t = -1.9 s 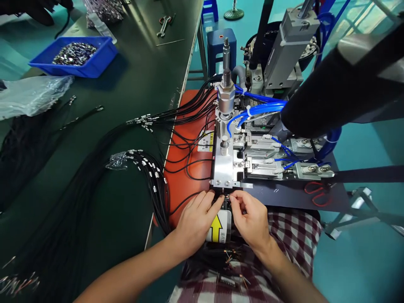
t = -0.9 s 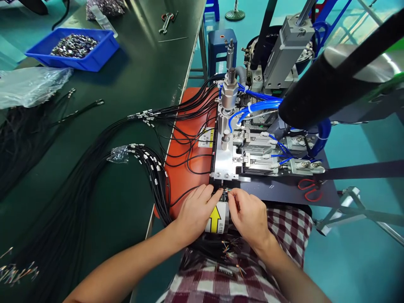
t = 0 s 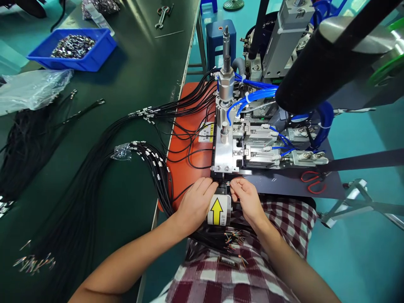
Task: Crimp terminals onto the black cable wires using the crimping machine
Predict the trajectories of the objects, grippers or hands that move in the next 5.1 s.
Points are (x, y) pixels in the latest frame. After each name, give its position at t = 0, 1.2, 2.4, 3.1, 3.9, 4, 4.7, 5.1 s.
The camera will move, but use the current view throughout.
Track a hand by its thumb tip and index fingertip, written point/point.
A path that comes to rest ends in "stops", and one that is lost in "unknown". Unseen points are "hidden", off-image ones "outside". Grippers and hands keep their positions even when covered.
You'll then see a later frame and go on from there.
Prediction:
black cable with stripped wire ends: (222, 183) (208, 182) (186, 175) (186, 165) stops
black cable with stripped wire ends: hidden hidden hidden (192, 225) (233, 219) (238, 219) (234, 202) (233, 207)
left hand: (213, 192)/(218, 185) (201, 198)/(207, 182) (193, 195)/(206, 182) (189, 235)/(185, 239) (229, 231)/(237, 219) (238, 227)/(246, 219) (234, 210)/(240, 195) (241, 212)/(241, 204)
right hand: (231, 180)/(231, 186) (231, 180)/(231, 185) (248, 191)/(245, 196) (254, 205)/(254, 212) (238, 220)/(239, 220) (242, 222)/(243, 215) (241, 204)/(240, 205) (236, 210)/(236, 215)

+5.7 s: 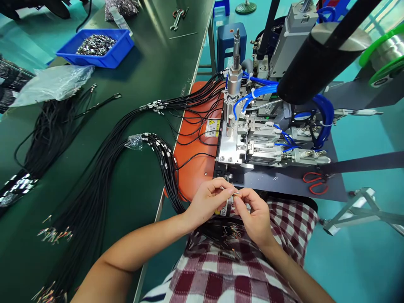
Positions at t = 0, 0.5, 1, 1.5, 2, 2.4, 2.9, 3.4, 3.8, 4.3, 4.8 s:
black cable with stripped wire ends: (233, 194) (234, 193) (232, 187) (233, 189) (233, 192) (233, 193) (232, 191) (232, 189) (233, 194) (232, 189) (230, 177)
left hand: (237, 189)/(236, 195) (238, 192)/(236, 192) (235, 186)/(232, 189) (233, 188)/(232, 191) (233, 189)/(234, 191) (234, 190)/(235, 193) (234, 188)/(232, 193) (233, 187)/(230, 194) (239, 197)/(234, 195) (233, 193)/(229, 189) (222, 180)/(228, 177)
right hand: (235, 197)/(236, 203) (235, 194)/(235, 201) (240, 188)/(238, 190) (240, 189)/(239, 191) (238, 192)/(239, 197) (238, 193)/(239, 199) (237, 194)/(237, 198) (237, 193)/(235, 191) (236, 191)/(236, 197) (236, 188)/(238, 194) (234, 175)/(235, 180)

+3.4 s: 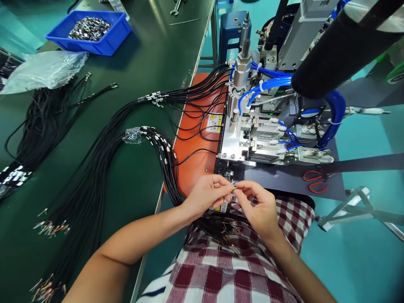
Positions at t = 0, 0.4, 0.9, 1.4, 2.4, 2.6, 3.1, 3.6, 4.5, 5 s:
black cable with stripped wire ends: (234, 187) (235, 191) (233, 186) (231, 174) stops
left hand: (236, 185)/(232, 192) (241, 195)/(236, 192) (235, 190)/(230, 186) (223, 177)/(230, 174) (224, 177)/(228, 173) (223, 177)/(227, 174) stops
right hand: (238, 190)/(236, 188) (237, 189)/(238, 195) (238, 186)/(239, 192) (235, 172)/(237, 177) stops

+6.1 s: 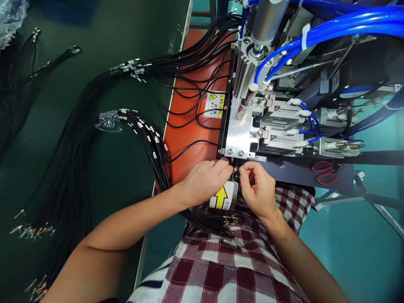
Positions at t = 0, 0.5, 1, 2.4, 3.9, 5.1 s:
black cable with stripped wire ends: (234, 169) (235, 170) (234, 168) (237, 170) (211, 170) (191, 139)
left hand: (225, 173)/(227, 172) (224, 173)/(227, 171) (224, 173)/(226, 172) (220, 176)/(229, 169) (211, 190)/(208, 168) (200, 210)/(207, 209)
right hand: (242, 171)/(242, 172) (247, 168)/(245, 169) (240, 168)/(239, 170) (245, 169)/(239, 174) (240, 167)/(240, 171) (271, 192)/(265, 193)

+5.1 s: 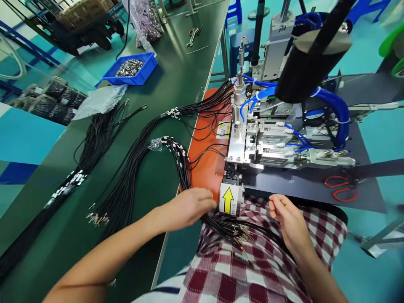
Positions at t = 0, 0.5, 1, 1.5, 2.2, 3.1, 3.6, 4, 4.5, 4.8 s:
black cable with stripped wire ends: hidden (207, 213) (229, 197) (248, 198) (248, 200) (247, 198) (244, 196) (246, 197) (245, 201) (244, 197)
left hand: (211, 205)/(217, 207) (206, 215)/(209, 217) (217, 199)/(220, 199) (247, 202)/(252, 198) (253, 203)/(241, 203) (251, 202)/(240, 201) (245, 197)/(241, 198) (248, 196)/(250, 196) (250, 201)/(246, 200) (248, 194)/(244, 194)
right hand: (272, 196)/(269, 200) (260, 196)/(259, 203) (250, 199)/(247, 197) (254, 199)/(250, 202) (262, 198)/(259, 199) (255, 198)/(252, 198) (248, 195)/(247, 200) (251, 198)/(251, 204) (249, 201)/(249, 206) (244, 199)/(244, 205)

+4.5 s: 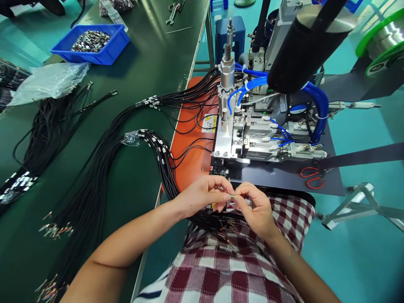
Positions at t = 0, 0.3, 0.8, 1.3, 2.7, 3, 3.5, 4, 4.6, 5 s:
black cable with stripped wire ends: (232, 196) (230, 192) (230, 187) (230, 189) (229, 195) (231, 193) (228, 192) stops
left hand: (236, 196)/(233, 195) (234, 189)/(231, 189) (233, 186)/(228, 187) (232, 188)/(229, 188) (233, 193)/(229, 191) (234, 193)/(230, 193) (231, 190)/(228, 192) stops
right hand: (236, 195)/(235, 200) (231, 194)/(230, 200) (238, 188)/(235, 189) (235, 188)/(234, 190) (235, 194)/(236, 198) (237, 191)/(237, 197) (229, 195)/(231, 200) (233, 191)/(233, 194) stops

